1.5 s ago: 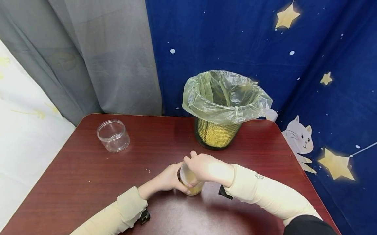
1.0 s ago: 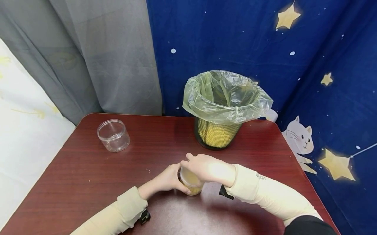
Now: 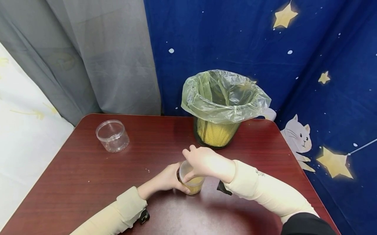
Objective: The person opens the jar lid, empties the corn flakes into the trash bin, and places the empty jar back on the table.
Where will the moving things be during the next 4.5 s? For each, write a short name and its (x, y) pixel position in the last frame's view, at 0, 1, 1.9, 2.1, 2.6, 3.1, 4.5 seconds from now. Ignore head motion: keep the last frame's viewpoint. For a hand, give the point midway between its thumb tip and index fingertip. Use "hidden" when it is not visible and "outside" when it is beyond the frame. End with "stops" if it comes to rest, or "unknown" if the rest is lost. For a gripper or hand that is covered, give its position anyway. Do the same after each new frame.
right hand: (183, 171) (184, 175) (182, 181) (181, 178) (182, 173) (184, 174) (180, 180)

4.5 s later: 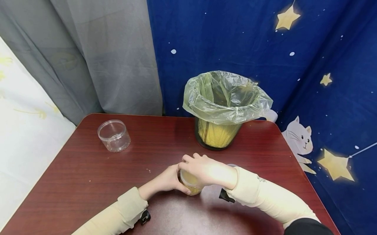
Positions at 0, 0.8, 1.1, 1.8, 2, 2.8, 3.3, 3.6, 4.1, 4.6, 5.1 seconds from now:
small translucent round lid: (192, 174) (192, 173) (192, 173) (192, 174) (192, 174) (195, 166) (202, 161) (207, 157) (207, 157) (206, 161) (206, 164)
right hand: (181, 181) (183, 174) (185, 174) (185, 178) (185, 178) (190, 170) (198, 163) (201, 159) (202, 158) (200, 162) (199, 166)

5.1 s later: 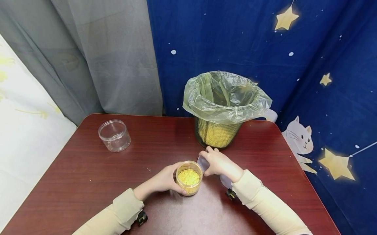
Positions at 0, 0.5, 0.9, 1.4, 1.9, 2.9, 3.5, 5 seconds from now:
clear jar of corn flakes: (188, 178) (189, 178) (189, 178) (189, 178) (189, 178) (180, 161) (174, 143) (168, 107)
left hand: (185, 179) (185, 179) (185, 179) (185, 178) (185, 178) (176, 162) (171, 143) (165, 107)
right hand: (199, 166) (199, 168) (199, 169) (199, 169) (199, 164) (217, 142) (229, 130) (251, 104)

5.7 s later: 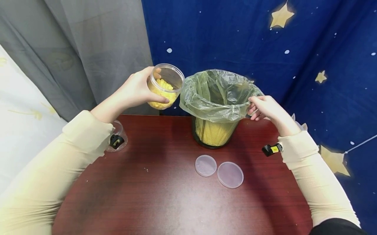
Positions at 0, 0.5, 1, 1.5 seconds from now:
clear jar of corn flakes: (165, 86) (169, 75) (175, 69) (184, 62)
left hand: (161, 86) (165, 74) (172, 68) (180, 61)

